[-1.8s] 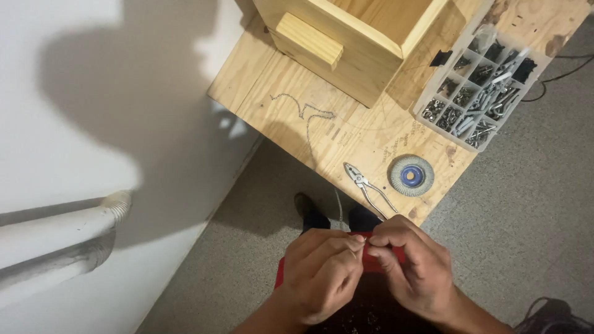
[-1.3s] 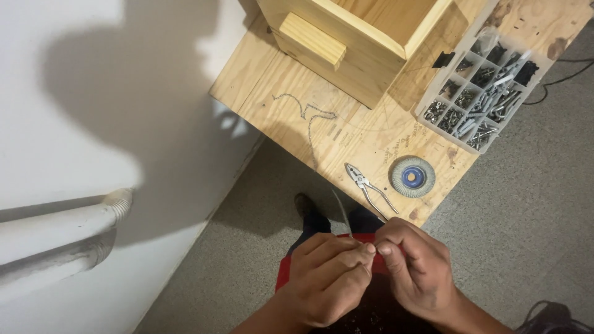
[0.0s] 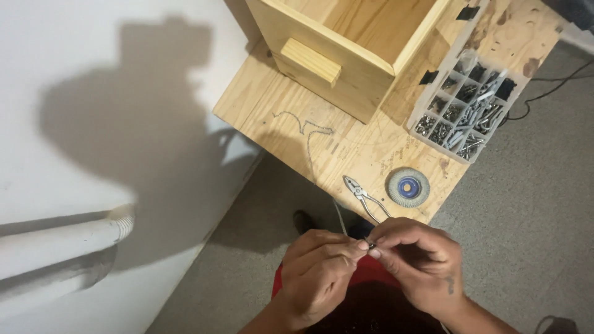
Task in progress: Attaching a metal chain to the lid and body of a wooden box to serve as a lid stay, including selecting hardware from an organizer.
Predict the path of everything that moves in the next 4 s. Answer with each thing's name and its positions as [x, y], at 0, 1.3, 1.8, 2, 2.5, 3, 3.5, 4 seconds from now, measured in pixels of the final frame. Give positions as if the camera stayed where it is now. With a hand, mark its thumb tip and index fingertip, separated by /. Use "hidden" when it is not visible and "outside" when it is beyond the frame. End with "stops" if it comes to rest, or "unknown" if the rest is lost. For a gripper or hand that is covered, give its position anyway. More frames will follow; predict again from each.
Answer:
thin metal chain: [314, 173] [297, 107] [271, 56] [265, 43] [299, 24] [300, 22] [310, 16] [321, 31]
small dark screw: [371, 246] [341, 149] [318, 61] [320, 47] hidden hidden hidden hidden
left hand: [368, 249]/[351, 266] [335, 160]/[338, 144] [306, 71]/[300, 31] [299, 55]/[296, 11] [277, 10]/[284, 1] [290, 4]/outside outside [320, 15]/outside
right hand: [371, 256]/[377, 246] [344, 155]/[347, 147] [320, 72]/[318, 61] [318, 59]/[321, 46] [326, 23]/[326, 25] [332, 27]/[327, 30] [327, 27]/[326, 31] [330, 36]/[332, 34]

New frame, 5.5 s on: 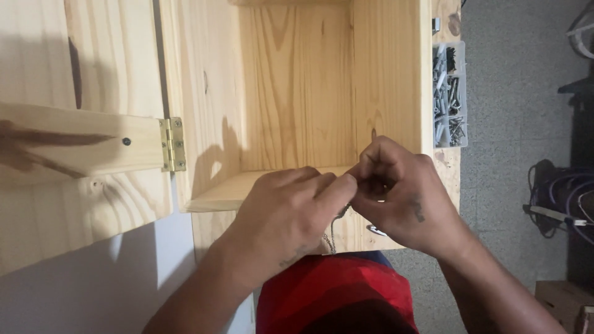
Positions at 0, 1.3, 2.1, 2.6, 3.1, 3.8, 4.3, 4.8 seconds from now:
thin metal chain: [332, 234] [339, 242] [340, 249] [327, 253] [325, 246] [325, 242] [324, 239] [369, 260]
small dark screw: hidden hidden [335, 192] [335, 193] [332, 194] [334, 192] [332, 190] [347, 234]
left hand: [330, 193]/[339, 197] [309, 193]/[324, 200] [332, 194]/[330, 187] [328, 191]/[330, 188] [325, 192]/[325, 191] [327, 195]/[320, 196] [326, 197]/[322, 190] [333, 237]/[333, 235]
right hand: [348, 193]/[365, 184] [346, 188]/[362, 182] [341, 195]/[361, 190] [344, 196]/[366, 182] [343, 198]/[365, 192] [338, 197]/[367, 198] [340, 201]/[364, 198] [357, 232]/[360, 234]

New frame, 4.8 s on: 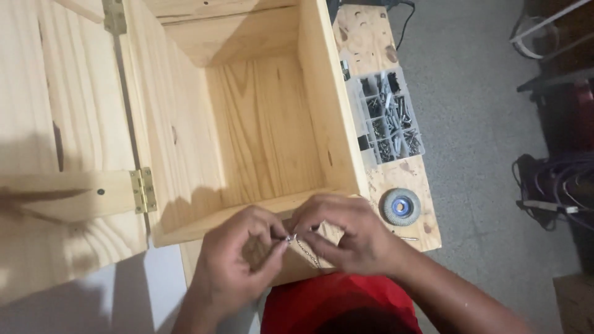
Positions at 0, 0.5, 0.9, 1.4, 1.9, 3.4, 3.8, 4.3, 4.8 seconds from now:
thin metal chain: [312, 258] [345, 237] [374, 239] [392, 273] outside hidden hidden hidden hidden
small dark screw: [291, 238] [352, 263] [392, 279] [435, 296] outside hidden hidden hidden hidden
left hand: [283, 244]/[280, 242] [372, 274]/[372, 272] [394, 284]/[385, 276] [440, 300]/[422, 299] outside [397, 205]/[396, 204] [391, 228]/[399, 227] [353, 198]/[353, 201] [350, 194]/[349, 195]
right hand: [297, 235]/[297, 236] [372, 274]/[376, 267] [415, 279]/[415, 273] [440, 298]/[434, 295] outside [431, 179]/[427, 176] [415, 141]/[414, 141] [385, 124]/[384, 117] [397, 127]/[390, 128]

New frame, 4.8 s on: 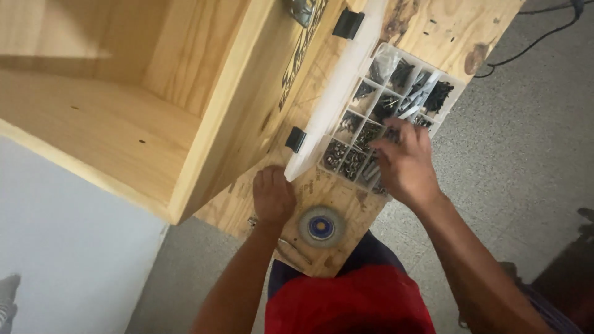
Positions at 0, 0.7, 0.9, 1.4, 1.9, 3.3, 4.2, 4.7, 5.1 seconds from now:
left hand: [283, 177]/[283, 178] [289, 175]/[285, 175] [288, 176]/[286, 174] [288, 175]/[284, 174] [288, 175]/[284, 172] [287, 176]/[284, 175] [294, 188]/[284, 175] [294, 183]/[285, 174] [287, 177]/[286, 172]
right hand: [381, 154]/[372, 148] [386, 160]/[369, 147] [380, 165]/[361, 150] [380, 162]/[359, 150] [381, 161]/[367, 140] [381, 156]/[369, 145] [358, 140]/[367, 89] [354, 148]/[353, 142] [365, 142]/[367, 143]

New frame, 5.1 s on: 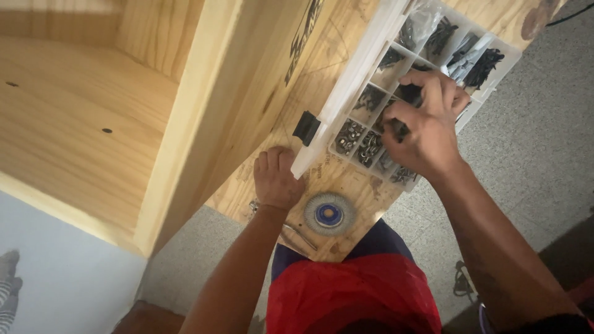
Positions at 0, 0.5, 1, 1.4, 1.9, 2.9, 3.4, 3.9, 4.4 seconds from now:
right hand: [388, 124]/[391, 125] [396, 117]/[401, 113] [376, 131]/[386, 136] [383, 131]/[392, 68] [386, 118]/[386, 123] [381, 127]/[383, 125] [385, 128]/[388, 127] [386, 117]/[392, 118] [380, 194]/[379, 184]

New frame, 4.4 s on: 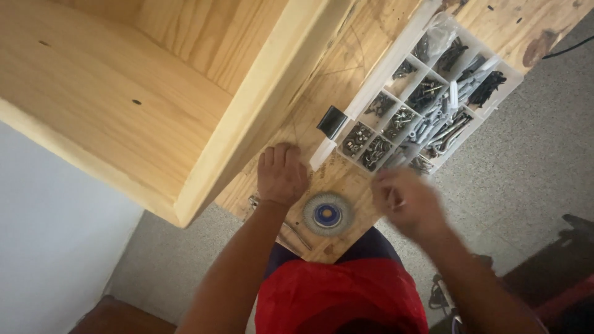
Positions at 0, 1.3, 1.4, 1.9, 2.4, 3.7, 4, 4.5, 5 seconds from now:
right hand: [380, 198]/[378, 188] [404, 139]/[400, 143] [404, 137]/[405, 145] [415, 130]/[391, 130] [417, 138]/[404, 134] [414, 149]/[404, 138] [408, 149]/[403, 138] [416, 142]/[404, 133] [414, 138]/[401, 139]

